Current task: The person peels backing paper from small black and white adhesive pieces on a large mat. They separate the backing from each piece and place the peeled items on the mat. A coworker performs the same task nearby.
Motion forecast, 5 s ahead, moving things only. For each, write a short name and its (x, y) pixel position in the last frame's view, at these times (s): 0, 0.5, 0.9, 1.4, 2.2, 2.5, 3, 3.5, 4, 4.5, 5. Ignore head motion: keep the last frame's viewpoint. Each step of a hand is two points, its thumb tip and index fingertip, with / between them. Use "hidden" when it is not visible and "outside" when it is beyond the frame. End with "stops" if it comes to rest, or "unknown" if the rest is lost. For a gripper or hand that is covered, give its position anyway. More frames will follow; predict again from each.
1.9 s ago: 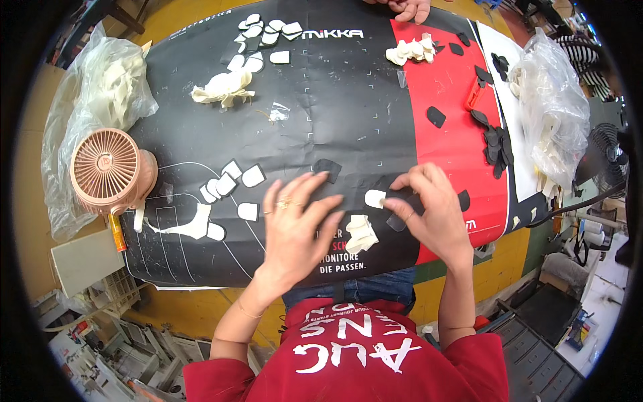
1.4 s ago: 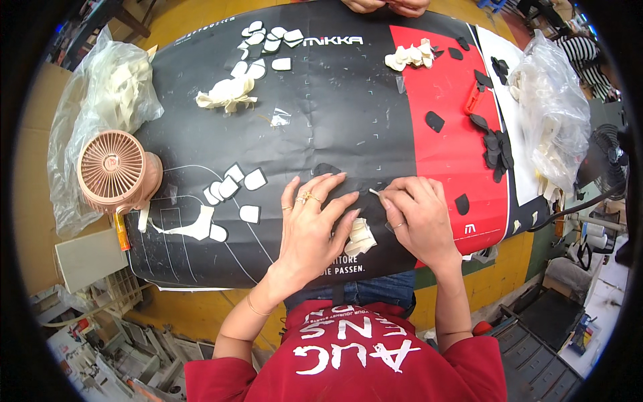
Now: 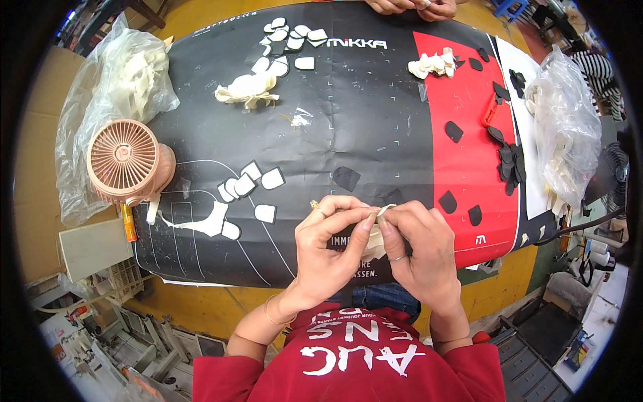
white adhesive piece: (385, 210) (382, 212) (390, 226) (362, 232) (359, 203) (360, 182) (352, 184) stops
left hand: (370, 220)/(374, 211) (365, 223)/(370, 216) (333, 239)/(330, 222) (352, 251)/(357, 227) (348, 208)/(345, 195) (338, 208)/(339, 181) (331, 220)/(337, 187) (330, 218)/(336, 187) (327, 220)/(341, 182) stops
right hand: (382, 225)/(385, 216) (380, 228)/(383, 222) (401, 240)/(394, 236) (368, 247)/(363, 235) (359, 210)/(364, 204) (365, 181)/(371, 187) (358, 181)/(368, 188) (353, 180)/(365, 187) (354, 182)/(366, 188) (360, 182)/(378, 183) (363, 178)/(377, 176)

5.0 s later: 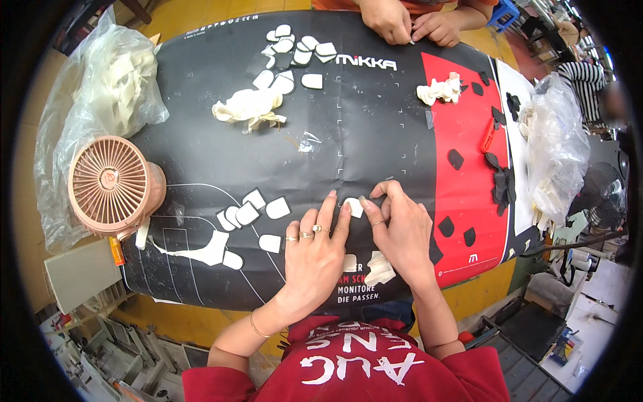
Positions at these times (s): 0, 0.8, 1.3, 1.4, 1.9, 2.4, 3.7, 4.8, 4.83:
white adhesive piece: (354, 207) (359, 221) (364, 220) (363, 220) (359, 225) (358, 222) (250, 230) stops
black rounded patch: (353, 208) (359, 224) (363, 223) (362, 222) (358, 227) (357, 225) (250, 231) stops
left hand: (327, 243)/(343, 207) (347, 231)/(351, 210) (353, 233)/(358, 209) (356, 232)/(357, 209) (357, 232)/(356, 209) (357, 228)/(349, 197) (352, 225)/(349, 192) (356, 247)/(353, 222) (359, 241)/(356, 219)
right hand: (366, 203)/(379, 201) (372, 219)/(373, 208) (371, 222)/(381, 214) (370, 221)/(380, 213) (370, 233)/(375, 224) (365, 222)/(373, 210) (375, 189)/(391, 180) (385, 226)/(373, 194) (382, 229)/(372, 198)

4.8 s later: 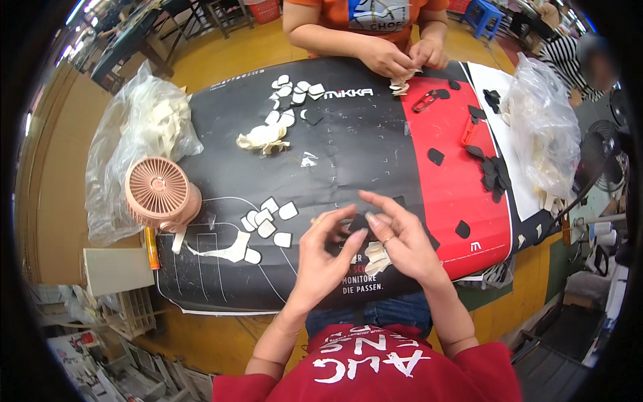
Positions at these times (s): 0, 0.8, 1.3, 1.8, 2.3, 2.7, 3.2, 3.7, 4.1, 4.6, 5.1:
white adhesive piece: (352, 257) (348, 255) (352, 242) (367, 234) (369, 233) (368, 232) (369, 237) (361, 236) (378, 228) (356, 234) (371, 211)
black rounded patch: (360, 223) (355, 206) stops
left hand: (355, 233)/(351, 215) (306, 231)/(309, 218) (343, 251)/(343, 238) (356, 248)/(359, 236) (357, 250)/(361, 236) (357, 248)/(361, 235) (359, 251)/(361, 241) (331, 239)/(331, 235) (359, 264)/(341, 225) (349, 239)/(353, 228) (346, 233)/(342, 216)
right hand: (370, 218)/(361, 196) (360, 256)/(366, 244) (362, 244)/(370, 235) (371, 248)/(370, 239) (373, 246)/(372, 241) (374, 245)/(372, 240) (374, 249)/(374, 244) (373, 248)/(372, 242) (388, 240)/(389, 236) (358, 249)/(366, 224) (378, 212)/(378, 210)

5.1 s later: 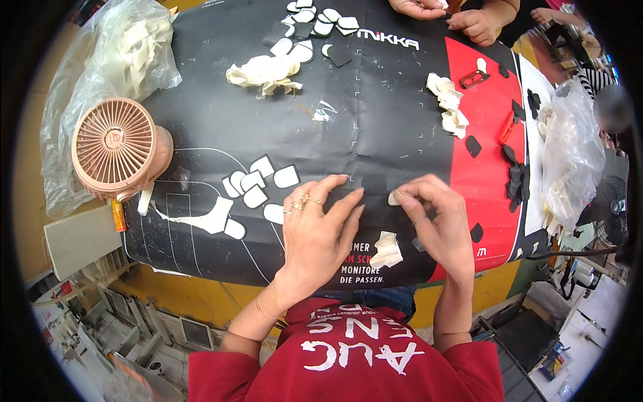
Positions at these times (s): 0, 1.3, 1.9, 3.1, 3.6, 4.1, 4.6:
white adhesive piece: (395, 198) (374, 182) (374, 182) (301, 178) stops
black rounded patch: (375, 184) hidden (373, 185) (301, 179) stops
white adhesive piece: (344, 238) (344, 238) (344, 238) (344, 238) (338, 235) (368, 247) (417, 243)
black rounded patch: hidden hidden hidden (426, 194) (373, 198) stops
left hand: (354, 213)/(355, 192) (360, 218)/(367, 187) (354, 216)/(364, 187) (295, 204)/(283, 181) (327, 236)/(324, 218) (354, 234)/(353, 222) (380, 243)/(386, 228)
right hand: (400, 197)/(398, 193) (378, 180)/(384, 181) (386, 182)/(397, 159) (428, 201)/(444, 185) (372, 189)/(399, 191) (359, 244)/(365, 227) (390, 239)/(387, 228)

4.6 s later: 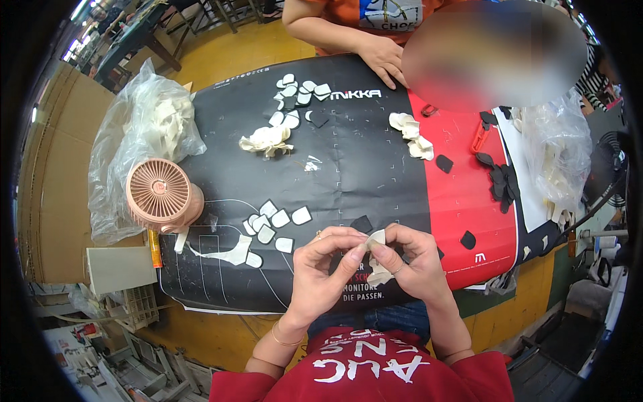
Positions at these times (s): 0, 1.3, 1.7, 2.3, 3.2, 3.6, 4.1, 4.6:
white adhesive piece: (376, 239) (368, 246) (366, 240) (375, 240) (377, 246) (373, 254) (375, 244) (374, 255)
left hand: (361, 253)/(364, 241) (353, 249)/(365, 249) (358, 253)/(357, 243) (364, 266)/(367, 244) (365, 266)/(370, 251) (360, 260)/(361, 252) stops
right hand: (370, 250)/(370, 243) (380, 251)/(377, 240) (377, 257)/(380, 244) (375, 258)/(377, 251) (375, 262)/(379, 256) (381, 261)/(383, 260) (369, 262)/(381, 251) (378, 248)/(385, 246)

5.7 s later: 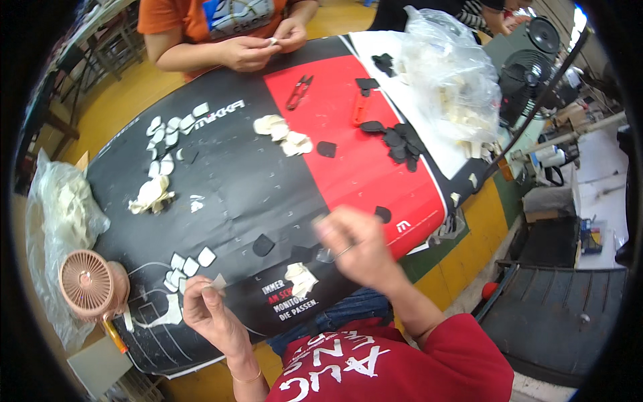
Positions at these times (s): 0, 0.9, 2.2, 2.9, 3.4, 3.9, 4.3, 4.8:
white adhesive piece: (218, 284) hidden (272, 246) (273, 245) (272, 244) (265, 244) (256, 240) (245, 234)
black rounded patch: (263, 245) (263, 245) (263, 245) (263, 245) (263, 248) (264, 245) (257, 244) (247, 238)
left hand: (218, 286)/(222, 290) (280, 309)/(284, 306) (277, 277)/(264, 256) (277, 278)/(267, 253) (276, 278)/(267, 253) (267, 274)/(260, 253) (260, 252)/(248, 246) (244, 242)/(240, 237)
right hand: (318, 229)/(324, 235) (295, 296)/(292, 295) (277, 240)/(277, 235) (275, 237)/(282, 232) (274, 231)/(284, 217) (265, 229)/(276, 212) (258, 221)/(269, 212) (252, 222)/(261, 212)

